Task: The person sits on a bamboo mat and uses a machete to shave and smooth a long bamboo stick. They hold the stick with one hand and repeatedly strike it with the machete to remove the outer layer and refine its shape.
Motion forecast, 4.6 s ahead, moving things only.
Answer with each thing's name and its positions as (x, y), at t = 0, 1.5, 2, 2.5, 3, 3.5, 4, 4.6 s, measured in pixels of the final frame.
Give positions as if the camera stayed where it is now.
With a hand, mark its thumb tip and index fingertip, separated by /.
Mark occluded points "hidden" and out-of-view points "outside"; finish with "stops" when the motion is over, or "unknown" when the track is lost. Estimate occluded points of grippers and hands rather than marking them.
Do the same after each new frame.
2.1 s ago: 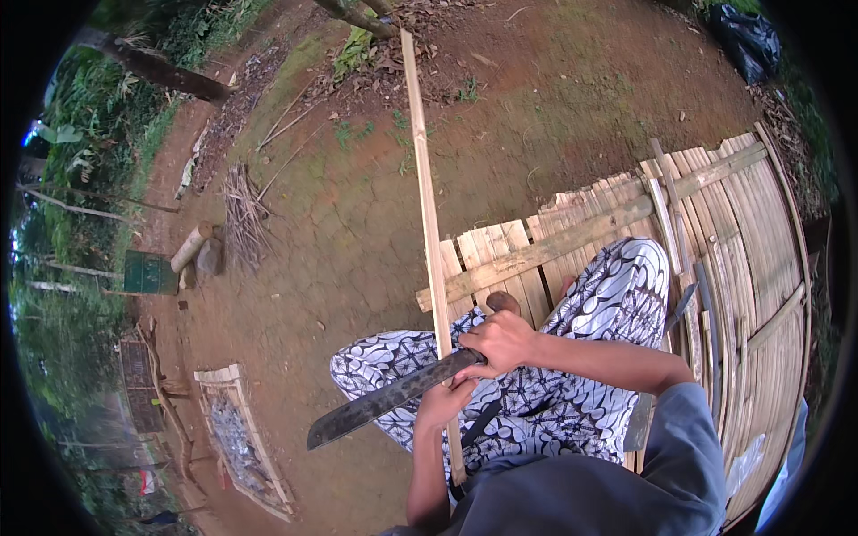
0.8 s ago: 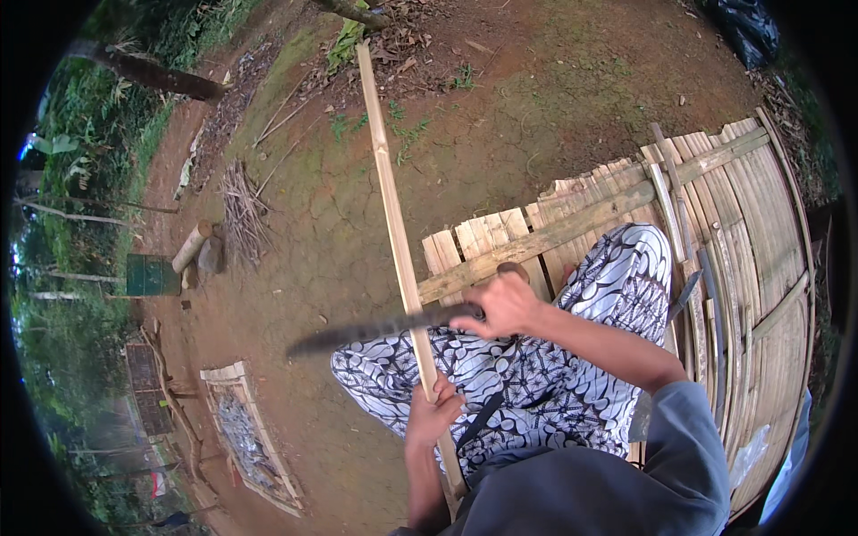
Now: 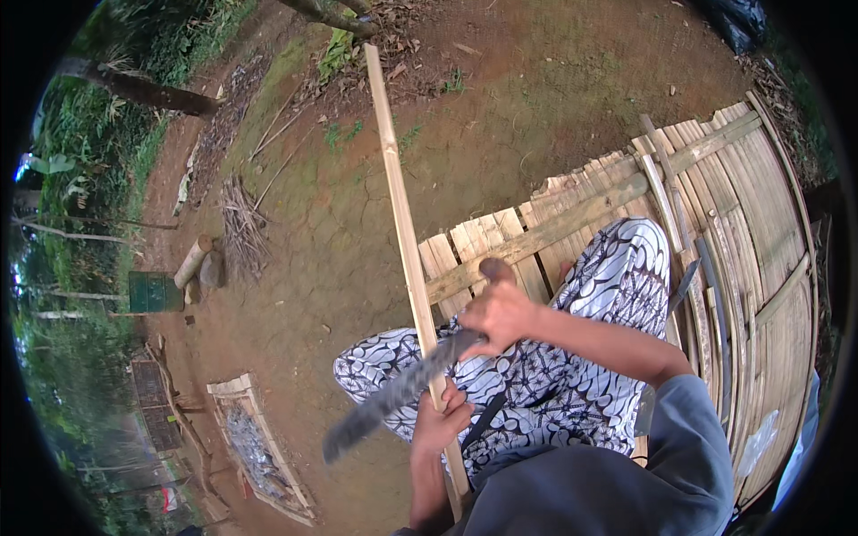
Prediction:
dark-bladed machete: (418, 375) (417, 380) (407, 280) (414, 325) (422, 381) (431, 385) (416, 363) (412, 323)
long flat bamboo strip: (412, 261) (409, 260) (396, 287) (410, 260) (412, 255) (421, 248) (412, 248) (425, 254)
left hand: (472, 409)/(447, 402) (449, 413)/(435, 411) (438, 408)/(424, 408) (445, 416)/(432, 418) (447, 413)/(435, 414) (451, 412)/(436, 414) (449, 406)/(436, 407) (445, 408)/(436, 407)
right hand: (459, 349)/(472, 315) (465, 360)/(471, 325) (458, 293)/(483, 272) (459, 315)/(481, 291) (461, 355)/(476, 323) (467, 355)/(474, 317) (464, 348)/(479, 318) (463, 328)/(480, 303)

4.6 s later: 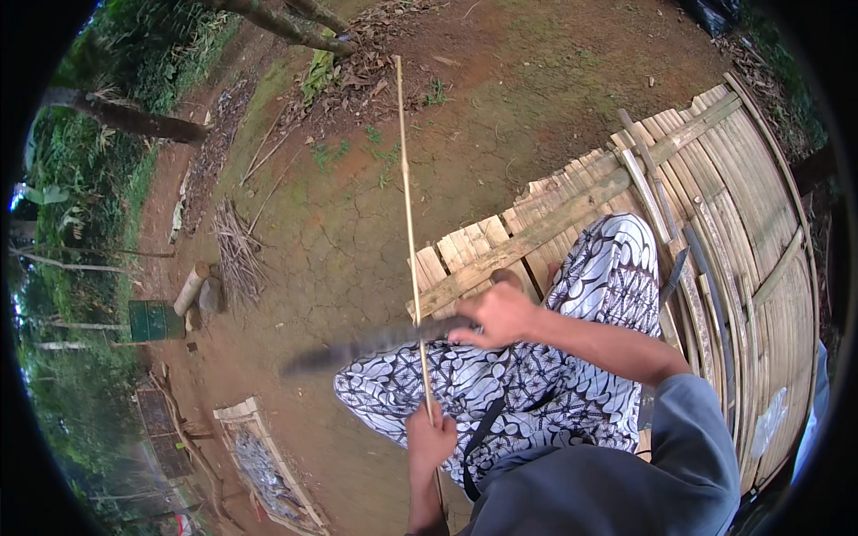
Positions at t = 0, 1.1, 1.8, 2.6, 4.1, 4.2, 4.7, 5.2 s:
dark-bladed machete: (405, 336) (391, 329) (415, 384) (389, 276) (409, 346) (409, 262) (405, 293) (398, 330)
long flat bamboo strip: (413, 268) (367, 279) (396, 264) (402, 295) (411, 278) (401, 289) (405, 273) (389, 277)
left hand: (444, 417)/(435, 417) (459, 437)/(430, 435) (464, 441)/(440, 438) (453, 457)/(433, 455) (450, 458)/(430, 455) (448, 462)/(427, 459) (456, 453)/(431, 452) (439, 388)/(445, 403)
right hand: (454, 337)/(470, 312) (450, 340)/(466, 314) (455, 350)/(464, 322) (450, 301)/(469, 283) (455, 321)/(469, 297) (453, 283)/(476, 270) (454, 296)/(473, 278) (449, 327)/(462, 306)

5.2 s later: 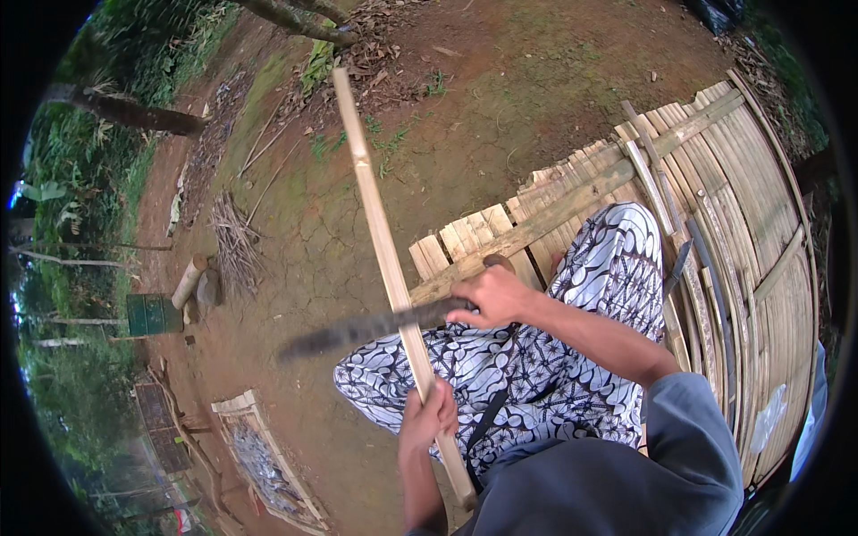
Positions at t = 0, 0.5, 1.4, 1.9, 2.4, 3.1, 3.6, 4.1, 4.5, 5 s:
dark-bladed machete: (399, 320) (400, 346) (409, 337) (403, 332) (404, 340) (403, 377) (399, 250) (402, 358) stops
long flat bamboo strip: (390, 267) (358, 255) (450, 245) (420, 245) (410, 256) (386, 241) (380, 274) (368, 256) (347, 249) (333, 257)
left hand: (441, 380)/(447, 395) (430, 361)/(424, 357) (442, 354)/(441, 364) (430, 364)/(436, 371) (422, 371)/(434, 379) (423, 367)/(427, 393) (426, 390)/(433, 407) (417, 381)/(424, 390) (390, 374)/(411, 393) (390, 372)/(410, 404)
right hand: (452, 318)/(464, 296) (451, 339)/(457, 310) (449, 334)/(458, 305) (442, 333)/(460, 308) (440, 344)/(459, 322) (446, 370)/(455, 336) (446, 272)/(471, 265) (446, 351)/(457, 318) stops

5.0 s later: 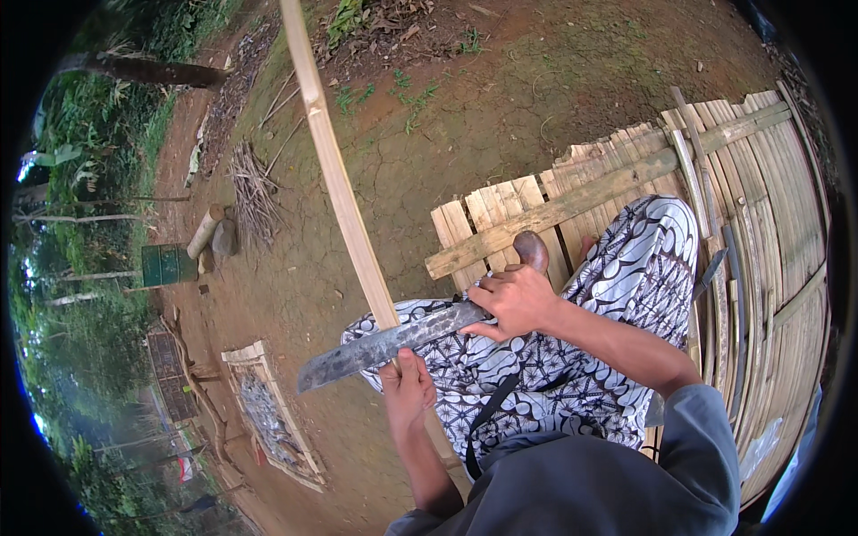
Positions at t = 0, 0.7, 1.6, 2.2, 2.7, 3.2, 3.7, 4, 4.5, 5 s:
dark-bladed machete: (416, 334) (421, 382) (416, 330) (422, 376) (412, 327) (413, 323) (427, 376) (410, 313) (426, 375) (412, 323)
long flat bamboo strip: (349, 218) (414, 232) (364, 241) (377, 242) (367, 242) (377, 248) (388, 238) (368, 248) (351, 238) (346, 260)
left hand: (400, 346)/(418, 380) (482, 375)/(481, 370) (448, 378)/(430, 386) (452, 388)/(436, 386) (442, 391)/(428, 391) (446, 396)/(433, 393) (451, 402)/(439, 399) (443, 406)/(428, 403) (442, 402)/(424, 397) (437, 398)/(422, 394)
right hand: (466, 331)/(482, 295) (465, 370)/(479, 337) (466, 336)/(483, 304) (473, 357)/(487, 319) (467, 332)/(484, 299) (465, 324)/(482, 295) (472, 361)/(480, 320) (469, 313)/(486, 289) (475, 344)/(484, 310) (470, 328)/(488, 297)

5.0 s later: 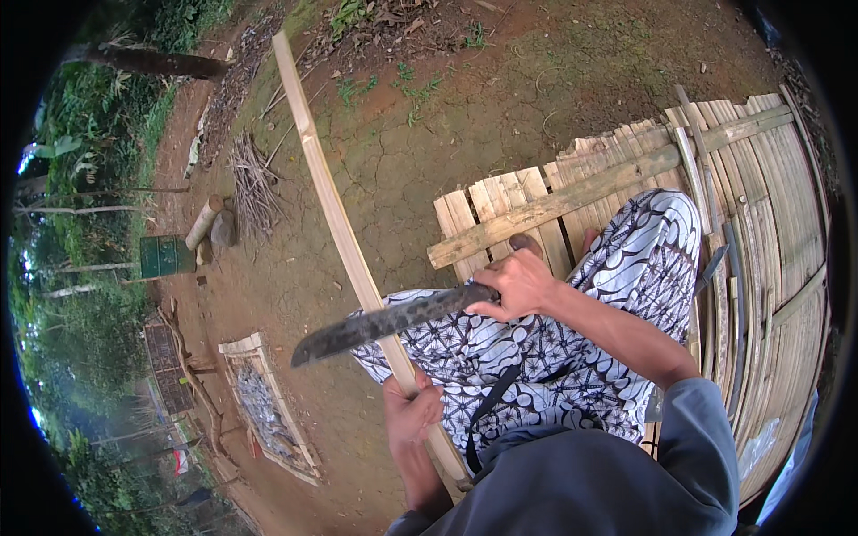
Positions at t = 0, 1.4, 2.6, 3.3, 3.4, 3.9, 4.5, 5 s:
dark-bladed machete: (414, 312) (414, 259) (427, 339) (431, 236) (421, 295) (419, 339) (420, 270) (420, 256)
long flat bamboo strip: (349, 247) (379, 245) (428, 228) (403, 254) (399, 242) (389, 225) (386, 237) (394, 241)
left hand: (439, 389)/(423, 384) (456, 403)/(438, 395) (449, 340)/(455, 352) (427, 371)/(425, 359) (424, 369)/(422, 358) (413, 364)/(409, 356) (409, 376)/(406, 372) (421, 374)/(417, 361)
right hand: (472, 318)/(491, 288) (472, 274)/(490, 256) (470, 337)/(490, 302) (473, 258)/(502, 255) (467, 303)/(492, 282) (469, 331)/(484, 297) (469, 281)/(494, 261) (468, 273)/(493, 256)

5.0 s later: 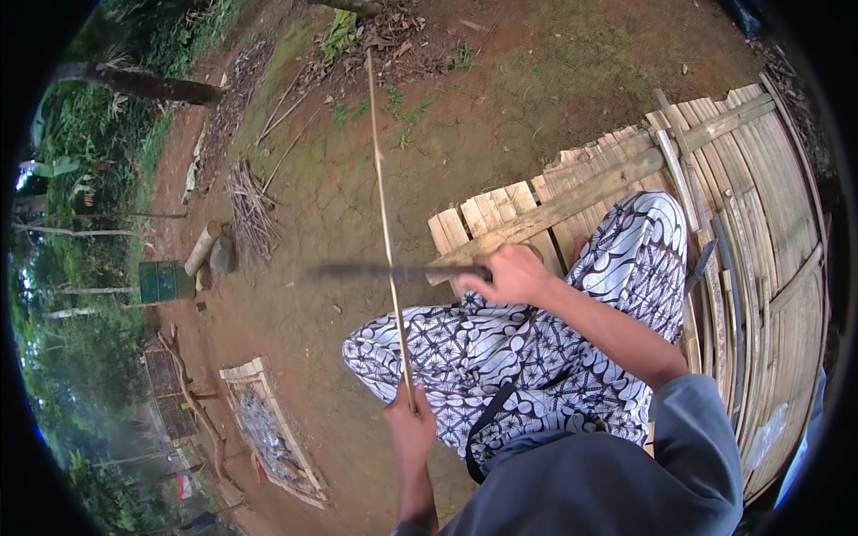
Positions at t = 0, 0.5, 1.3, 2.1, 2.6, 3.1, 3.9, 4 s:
dark-bladed machete: (416, 272) (416, 334) (417, 335) (404, 314) (406, 307) (400, 302) (405, 275) (402, 248)
long flat bamboo strip: (390, 259) (412, 231) (395, 249) (368, 249) (390, 229) (386, 225) (388, 245) (389, 249)
left hand: (421, 386)/(417, 374) (436, 355)/(432, 347) (443, 343)/(437, 335) (427, 359)/(419, 354) (431, 362)/(422, 351) (431, 357)/(422, 347) (426, 377)/(416, 369) (427, 378)/(416, 371)
right hand: (462, 285)/(486, 269) (452, 324)/(467, 284) (457, 329)/(470, 296) (452, 312)/(473, 282) (455, 305)/(473, 271) (449, 308)/(471, 278) (453, 282)/(480, 259) (452, 265)/(480, 248)

